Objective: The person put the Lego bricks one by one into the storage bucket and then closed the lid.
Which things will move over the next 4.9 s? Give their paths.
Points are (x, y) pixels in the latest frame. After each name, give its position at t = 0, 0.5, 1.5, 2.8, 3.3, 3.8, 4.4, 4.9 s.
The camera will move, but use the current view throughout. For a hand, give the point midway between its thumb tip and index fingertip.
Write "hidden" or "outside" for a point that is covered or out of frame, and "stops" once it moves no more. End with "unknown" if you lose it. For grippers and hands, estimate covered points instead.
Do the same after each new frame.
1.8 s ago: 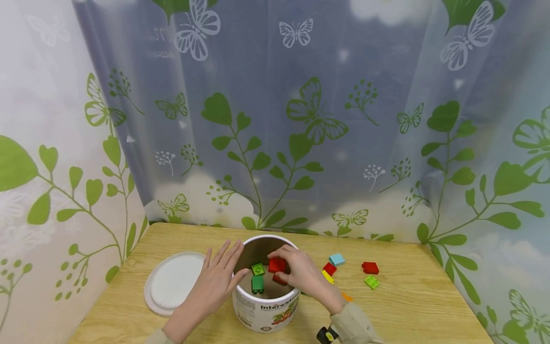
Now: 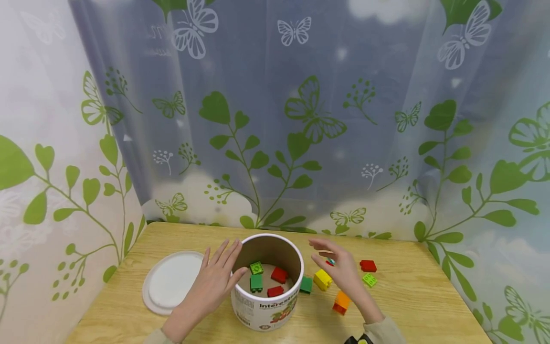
orange Lego brick: (341, 302) (341, 302) (341, 301) (342, 266) (329, 255) (310, 246) (284, 246) (273, 259)
right hand: (309, 244) (327, 260) (335, 292) (335, 258) (324, 249) (306, 241) (281, 241) (270, 254)

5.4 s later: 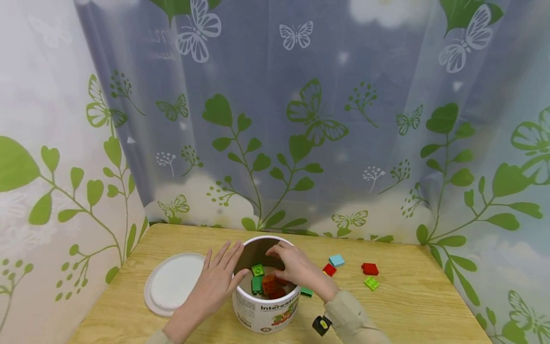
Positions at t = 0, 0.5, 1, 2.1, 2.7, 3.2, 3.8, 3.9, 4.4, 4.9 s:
yellow Lego brick: (323, 283) (323, 283) (323, 283) (323, 283) (323, 280) (328, 264) (326, 256) (326, 253) (320, 243) (308, 240)
right hand: (270, 258) (282, 241) (298, 238) (319, 267) (323, 273) (326, 261) (323, 251) (323, 249) (318, 240) (305, 236)

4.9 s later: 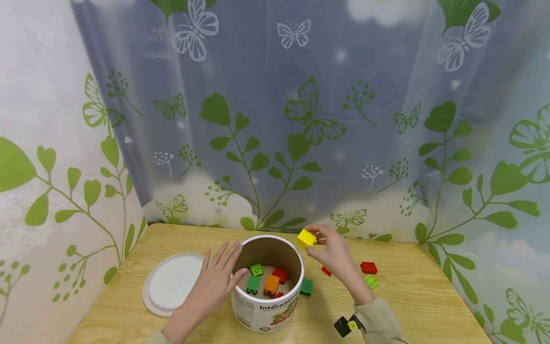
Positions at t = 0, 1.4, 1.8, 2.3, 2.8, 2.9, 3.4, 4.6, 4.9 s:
yellow Lego brick: (307, 239) (263, 268) (248, 292) stops
dark green Lego brick: (307, 287) (307, 287) (307, 287) (307, 287) (307, 287) (307, 287) (307, 287) (309, 281) (314, 273)
right hand: (304, 236) (265, 261) (265, 255) (277, 243) (294, 241) (298, 242) (302, 261) (304, 277) (309, 269)

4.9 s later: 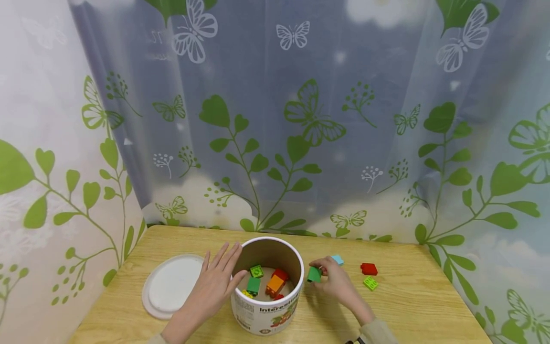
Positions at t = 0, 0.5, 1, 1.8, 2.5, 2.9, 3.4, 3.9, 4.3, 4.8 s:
dark green Lego brick: (314, 274) (322, 265) (322, 253) (302, 244) (282, 248) (273, 256) (267, 261) (259, 296) stops
right hand: (309, 270) (316, 260) (317, 248) (298, 239) (279, 244) (270, 251) (264, 257) (262, 258) (266, 250) (283, 244)

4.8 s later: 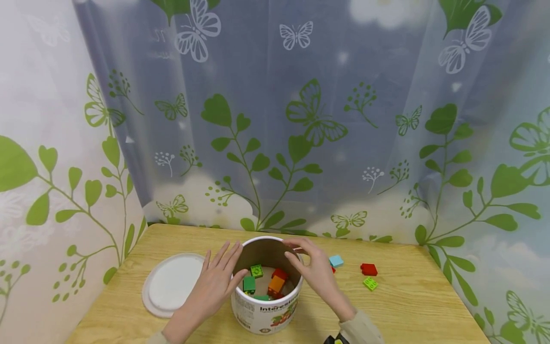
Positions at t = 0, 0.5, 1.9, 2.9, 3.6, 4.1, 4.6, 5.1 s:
lime green Lego brick: (370, 283) (370, 283) (370, 281) (366, 272) (357, 258) (344, 251) (328, 242) (301, 242)
right hand: (284, 244) (313, 242) (362, 274) (359, 267) (350, 252) (337, 246) (322, 239) (298, 239)

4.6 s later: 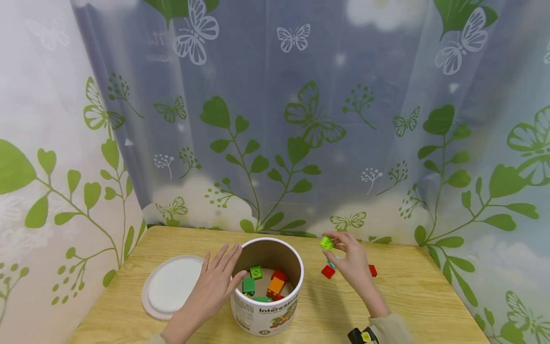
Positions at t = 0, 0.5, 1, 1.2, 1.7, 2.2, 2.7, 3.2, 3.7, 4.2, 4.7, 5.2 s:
lime green Lego brick: (327, 243) (300, 243) (279, 249) (274, 253) (270, 256) (257, 286) stops
right hand: (321, 240) (297, 240) (276, 246) (272, 250) (269, 251) (275, 242) (296, 237) (331, 232) (353, 238) (358, 256) (359, 265) (357, 261)

